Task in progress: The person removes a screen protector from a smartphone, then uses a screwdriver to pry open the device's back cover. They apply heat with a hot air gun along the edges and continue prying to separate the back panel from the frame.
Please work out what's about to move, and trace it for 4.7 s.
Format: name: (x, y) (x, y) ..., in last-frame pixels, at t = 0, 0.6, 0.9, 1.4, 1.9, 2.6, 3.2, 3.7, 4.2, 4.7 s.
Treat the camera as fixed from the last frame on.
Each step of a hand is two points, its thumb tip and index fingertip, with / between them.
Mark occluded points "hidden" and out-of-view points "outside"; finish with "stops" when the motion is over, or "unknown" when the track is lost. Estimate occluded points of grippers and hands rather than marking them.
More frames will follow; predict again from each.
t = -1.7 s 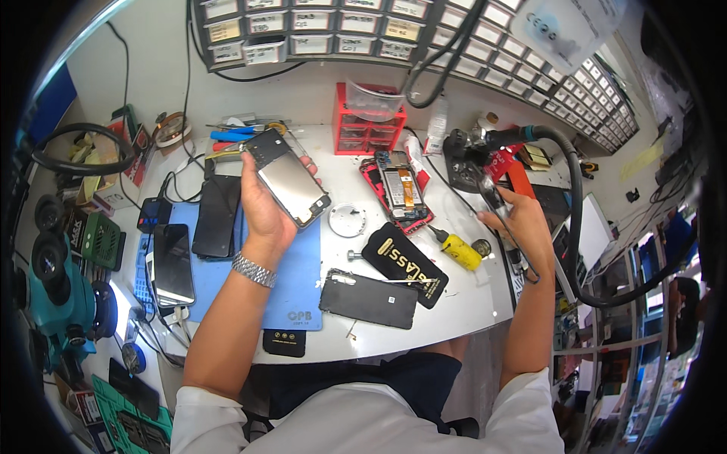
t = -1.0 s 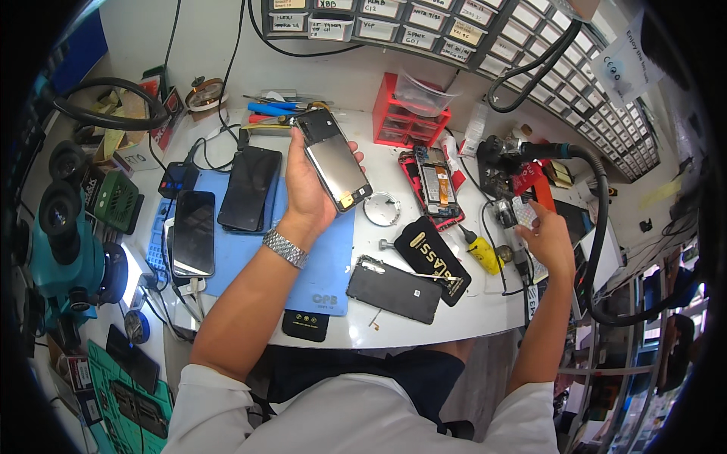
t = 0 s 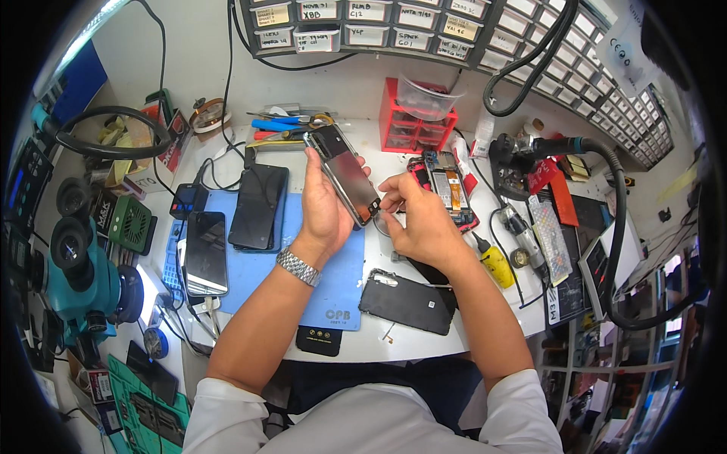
thin metal pry tool: (442, 288) (442, 288) (442, 288) (442, 288) (442, 288) (442, 288) (442, 288) (440, 287) (432, 272) (456, 218)
right hand: (388, 219)/(384, 191) (382, 224)/(373, 195) (378, 222)/(367, 199) (379, 228)/(369, 201) (384, 218)/(381, 191) (370, 229)/(362, 201) (410, 211)/(409, 206) (458, 285)/(456, 282) (464, 285)/(457, 275) (409, 211)/(415, 201)

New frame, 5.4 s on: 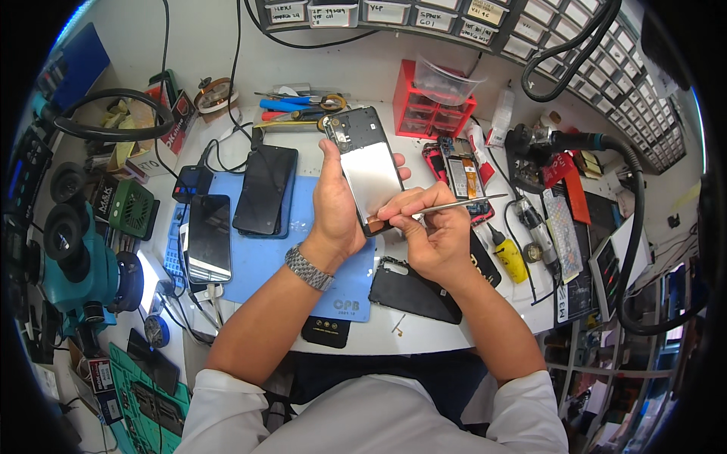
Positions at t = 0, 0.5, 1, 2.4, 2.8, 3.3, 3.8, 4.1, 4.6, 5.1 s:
thin metal pry tool: (445, 207) (443, 209) (450, 208) (448, 202) (442, 208) (441, 209) (444, 204) (441, 204) (439, 192) (390, 194)
right hand: (396, 215)/(408, 211) (391, 218)/(406, 214) (397, 217)/(414, 212) (394, 219)/(409, 211) (387, 221)/(401, 215) (390, 223)/(405, 216) (396, 217)/(412, 212) (397, 217)/(413, 210) (426, 193)/(428, 179) (405, 208)/(416, 185)

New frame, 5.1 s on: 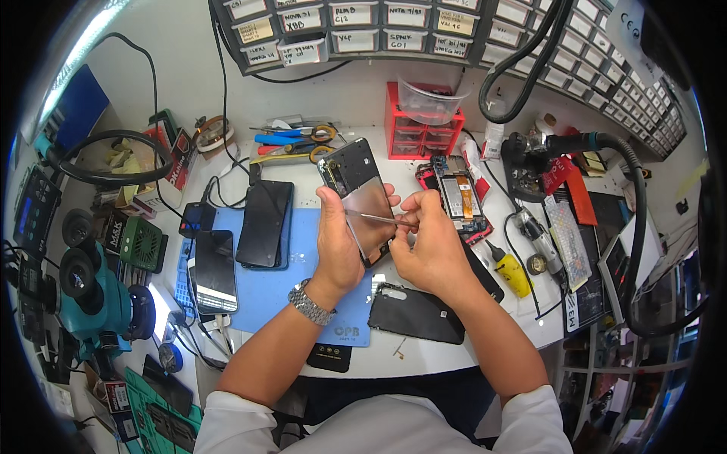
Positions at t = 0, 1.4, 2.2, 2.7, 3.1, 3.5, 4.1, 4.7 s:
opened smartphone with silver back plate: (360, 202) (357, 202) (346, 203) (360, 206) (357, 208) (351, 208) (349, 208) (399, 242)
thin metal pry tool: (384, 220) (380, 212) (401, 196) (448, 180) (418, 190) (416, 198) (401, 199) (366, 166)
small silver screwdriver: (410, 258) (410, 258) (410, 258) (410, 258) (410, 258) (411, 259) (419, 215) (445, 204)
left hand: (310, 187)/(378, 180) (305, 186)/(380, 183) (289, 177)/(360, 174) (357, 191)/(371, 179) (359, 194)/(365, 183) (351, 193)/(357, 182) (350, 192)/(355, 181) (406, 232)/(413, 215)
right hand: (402, 232)/(410, 209) (394, 235)/(410, 209) (399, 219)/(416, 195) (446, 186)/(450, 178) (439, 202)/(439, 197) (412, 264)/(413, 247) (419, 223)/(421, 209) (441, 200)/(461, 168)

